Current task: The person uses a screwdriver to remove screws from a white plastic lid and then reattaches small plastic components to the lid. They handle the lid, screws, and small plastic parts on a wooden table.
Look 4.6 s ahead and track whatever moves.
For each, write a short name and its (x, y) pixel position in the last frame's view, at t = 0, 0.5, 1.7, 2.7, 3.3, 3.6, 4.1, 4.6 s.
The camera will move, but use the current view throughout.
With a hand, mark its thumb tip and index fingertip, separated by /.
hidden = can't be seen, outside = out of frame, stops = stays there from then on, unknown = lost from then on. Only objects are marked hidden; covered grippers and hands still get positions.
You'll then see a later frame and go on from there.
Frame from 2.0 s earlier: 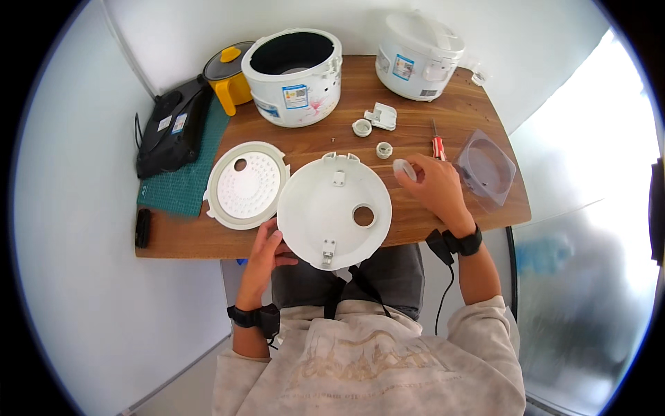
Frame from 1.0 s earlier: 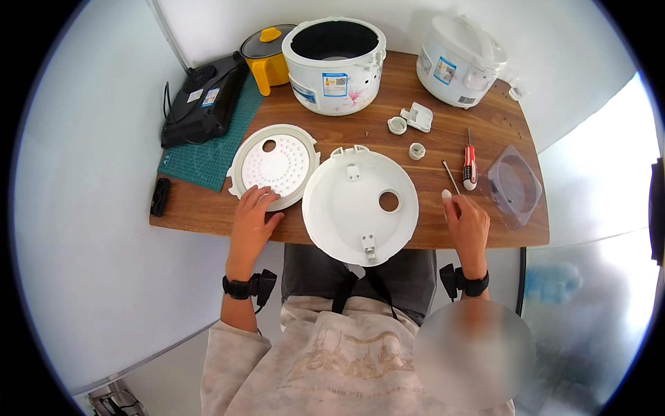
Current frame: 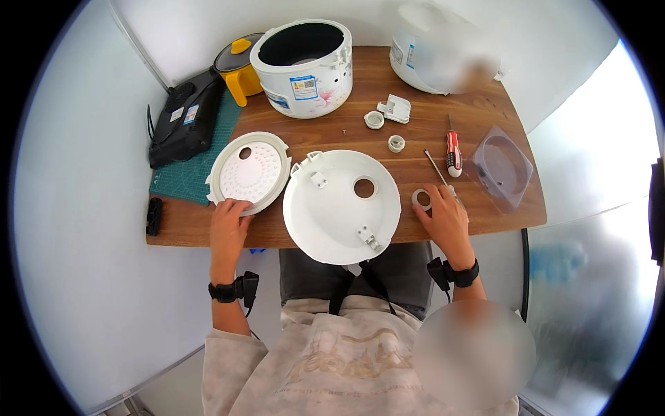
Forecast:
white cylindrical steam valve body: (396, 144) (396, 144) (311, 210) (282, 222) (303, 228) (330, 233) (338, 238) (340, 237)
round white steam valve cap: (374, 120) (374, 120) (374, 120) (378, 122) (372, 201) (362, 231) (355, 238) (360, 239)
left hand: (248, 218)/(249, 206) (245, 222)/(246, 207) (298, 212)/(303, 197) (271, 229)/(277, 208) (301, 244)/(296, 216) (329, 250)/(328, 219) (338, 252)/(338, 221) (338, 253)/(336, 223)
right hand: (418, 207)/(426, 188) (416, 204)/(426, 186) (310, 233)/(305, 198) (382, 131)/(378, 114) (373, 220)/(360, 183) (359, 250)/(352, 212) (355, 259)/(350, 221) (359, 257)/(355, 221)

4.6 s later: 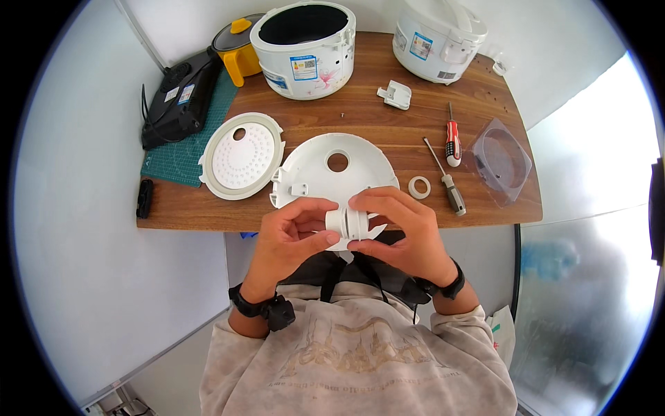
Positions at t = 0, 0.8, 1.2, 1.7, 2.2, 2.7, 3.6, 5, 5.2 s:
white cylindrical steam valve body: (336, 222) (339, 221) (338, 224) (339, 225) (338, 230) (344, 232) (359, 223) (362, 233) (360, 231)
round white steam valve cap: (356, 224) (361, 220) (358, 221) (356, 226) (357, 226) (361, 228) (343, 226) (339, 236) (337, 235)
left hand: (333, 237)/(332, 207) (336, 244)/(334, 223) (338, 243)/(333, 222) (337, 242)/(333, 216) (336, 249)/(332, 228) (341, 251)/(340, 231) (350, 244)/(347, 205) (341, 261)/(348, 199) (337, 261)/(346, 199)
right hand: (355, 242)/(352, 204) (354, 242)/(358, 200) (352, 246)/(354, 204) (351, 249)/(357, 206) (351, 254)/(356, 205) (356, 246)/(360, 204) (372, 224)/(365, 200) (366, 249)/(368, 218) (368, 248)/(366, 219)

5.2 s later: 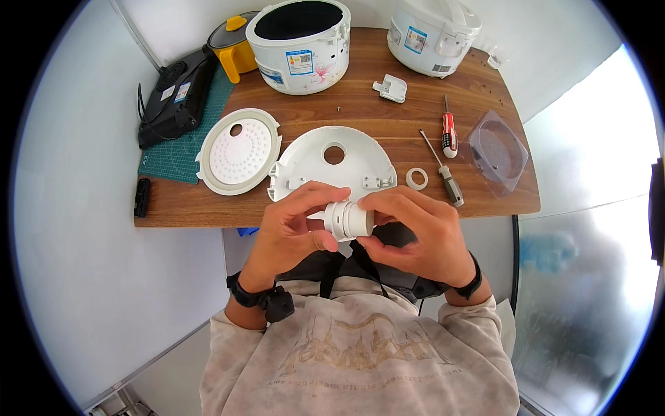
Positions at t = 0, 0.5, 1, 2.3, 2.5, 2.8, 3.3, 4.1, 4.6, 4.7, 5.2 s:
white cylindrical steam valve body: (359, 220) (357, 225) (358, 226) (361, 228) (359, 228) (355, 225) (356, 223) (354, 214) (353, 202) (347, 205) (376, 190)
round white steam valve cap: (337, 219) (338, 224) (338, 225) (342, 227) (341, 227) (340, 222) (335, 221) (338, 214) (341, 206) (339, 205) (335, 203)
left hand: (336, 251)/(344, 189) (329, 242)/(349, 195) (335, 241)/(351, 196) (328, 229)/(355, 201) (331, 231)/(354, 200) (340, 239)/(353, 198) (344, 246)/(348, 196) (344, 238)/(345, 192) (343, 231)/(341, 186) (342, 228)/(337, 182) (334, 227)/(325, 177)
right hand: (368, 237)/(365, 208) (376, 239)/(356, 230) (369, 244)/(354, 230) (377, 250)/(362, 239) (372, 246)/(361, 238) (368, 243)/(361, 227) (363, 240)/(359, 215) (361, 231)/(359, 207) (360, 218)/(352, 182) (360, 220)/(348, 185) (343, 230)/(334, 199)

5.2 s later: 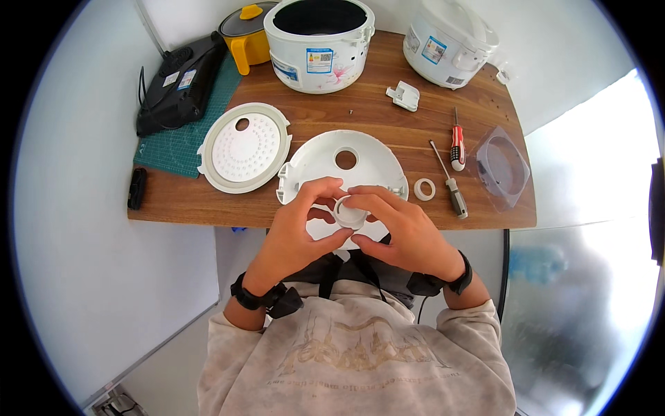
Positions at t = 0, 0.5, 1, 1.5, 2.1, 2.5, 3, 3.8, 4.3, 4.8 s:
large white rice cooker lid: (344, 183) (344, 183) (344, 178) (303, 170) (315, 186) (317, 187) (324, 184) (327, 190) (327, 194) (341, 194)
white cylindrical steam valve body: (391, 201) (416, 189) (443, 195) (415, 191) (396, 186) (397, 195) (385, 192) hidden hidden hidden
round white steam valve cap: (350, 211) (431, 187) (455, 197) (429, 198) (411, 191) (414, 199) (397, 189) (388, 193) (385, 196) (390, 201)
left hand: (346, 235)/(340, 184) (365, 259)/(373, 214) (354, 235)/(363, 211) (220, 174)/(237, 148) (235, 169)/(256, 153) (240, 170)/(260, 155) (250, 185)/(266, 163) (248, 178)/(265, 160) (249, 173)/(263, 155) (256, 168)/(269, 151)
right hand: (356, 239)/(351, 208) (421, 201)/(435, 178) (443, 208)/(454, 180) (416, 217)/(429, 181) (404, 212)/(402, 191) (401, 211)/(410, 187) (382, 182)/(406, 183) (386, 207)/(410, 184) (387, 213)/(405, 180) (399, 207)/(412, 163)

